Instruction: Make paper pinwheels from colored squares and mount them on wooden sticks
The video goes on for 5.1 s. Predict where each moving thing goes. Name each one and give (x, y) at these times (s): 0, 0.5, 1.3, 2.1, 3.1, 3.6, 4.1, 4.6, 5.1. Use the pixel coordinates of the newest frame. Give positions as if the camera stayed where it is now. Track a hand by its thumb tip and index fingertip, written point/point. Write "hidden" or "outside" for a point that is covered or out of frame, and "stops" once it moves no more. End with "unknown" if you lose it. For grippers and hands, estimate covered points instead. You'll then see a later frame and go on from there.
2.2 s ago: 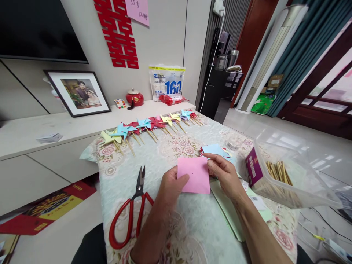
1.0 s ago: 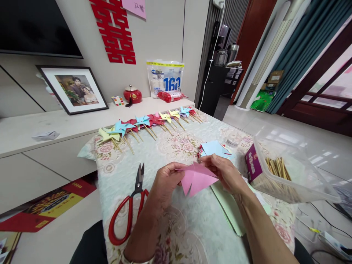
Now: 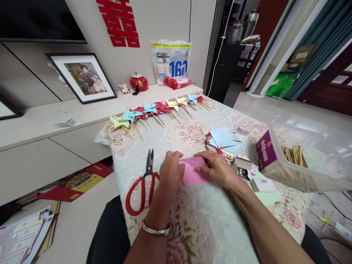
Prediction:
pink paper square: (193, 171) (188, 174) (190, 176) (193, 172) (196, 158) (195, 157) (191, 155) stops
left hand: (180, 164)/(182, 156) (176, 165)/(181, 157) (184, 163)/(181, 155) (191, 160)/(186, 150) (197, 164)/(194, 152) (196, 162)/(190, 149) (194, 158)/(188, 147) stops
right hand: (197, 168)/(192, 158) (192, 182)/(188, 172) (193, 177)/(190, 172) (195, 167)/(199, 171) (198, 156)/(205, 162) (197, 155)/(203, 160) (194, 159)/(195, 153) (194, 159)/(194, 153) (197, 156)/(197, 158)

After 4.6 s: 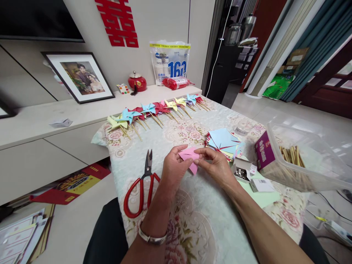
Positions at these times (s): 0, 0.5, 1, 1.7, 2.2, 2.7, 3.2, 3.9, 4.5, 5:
pink paper square: (190, 157) (190, 157) (193, 156) (190, 163) (189, 163) (188, 164) (188, 164) (188, 163) (192, 162) (194, 153)
left hand: (195, 159)/(188, 146) (195, 158)/(188, 145) (195, 160)/(193, 154) (185, 165)/(188, 160) (185, 168)/(182, 159) (184, 169)/(179, 158) (184, 170)/(179, 157) (187, 169)/(183, 163) (187, 169)/(187, 160) (195, 156)/(193, 157)
right hand: (194, 160)/(194, 153) (196, 157)/(196, 159) (198, 155)/(200, 158) (197, 167)/(195, 162) (194, 169)/(196, 170) (193, 168)/(197, 170) (194, 165)/(196, 165) (195, 167)/(196, 166) (193, 168)/(192, 157) (193, 157)/(201, 157)

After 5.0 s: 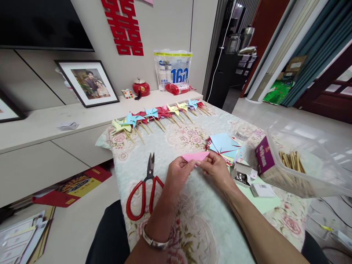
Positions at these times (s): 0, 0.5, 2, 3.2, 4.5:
left hand: (197, 160)/(194, 161) (196, 159)/(193, 162) (198, 162)/(196, 165) (192, 157)/(191, 160) (192, 154)/(192, 157)
right hand: (195, 161)/(202, 161) (197, 158)/(203, 165) (201, 154)/(204, 158) (195, 162)/(201, 168) (197, 158)/(203, 164)

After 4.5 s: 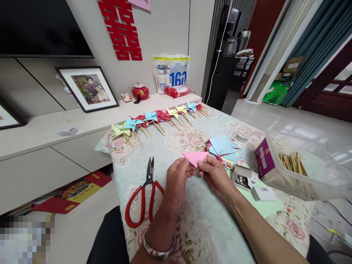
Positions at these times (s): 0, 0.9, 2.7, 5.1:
pink paper square: (195, 158) (195, 158) (195, 163) (168, 156)
red-handled scissors: (149, 183) (149, 183) (157, 182) (198, 198)
left hand: (191, 158)/(192, 161) (198, 163)/(195, 161) (185, 160)/(191, 151) (164, 155)/(162, 154)
right hand: (196, 162)/(203, 168) (197, 162)/(201, 166) (169, 193)/(167, 192) (213, 215)/(201, 225)

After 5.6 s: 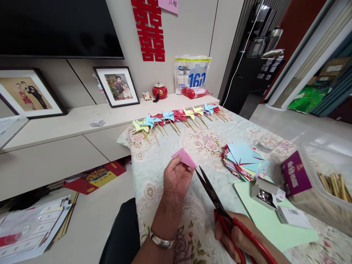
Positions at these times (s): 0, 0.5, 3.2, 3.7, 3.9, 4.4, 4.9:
pink paper square: (185, 158) (186, 158) (182, 160) (182, 162) (186, 163) (193, 167) (185, 164)
left hand: (182, 155)/(180, 154) (183, 155)/(182, 154) (179, 158)/(177, 157) (179, 158)/(178, 158) (182, 159)/(182, 160) (189, 161)/(189, 161) (183, 160)/(181, 161)

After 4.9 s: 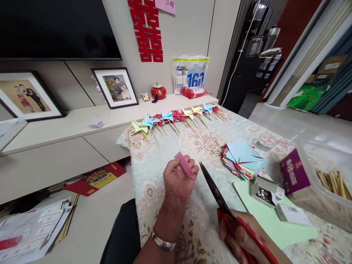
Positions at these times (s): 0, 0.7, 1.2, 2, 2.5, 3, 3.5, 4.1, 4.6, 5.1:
pink paper square: (184, 164) (181, 162) (181, 160) (228, 190) (231, 195) (206, 167) (192, 156) (190, 156) (191, 156) (187, 154)
red-handled scissors: (224, 208) (216, 210) (236, 205) (272, 197) (271, 200) (262, 198) (227, 208) (225, 208) stops
left hand: (182, 159)/(180, 161) (178, 158)/(176, 161) (181, 158)/(179, 159) (231, 190)/(224, 190) (222, 178)/(226, 182) (208, 167)/(205, 164) (193, 158)/(188, 156) (193, 157)/(188, 154) (194, 157)/(188, 151) (190, 156)/(184, 152)
right hand: (237, 227)/(218, 239) (229, 238)/(222, 247) unknown

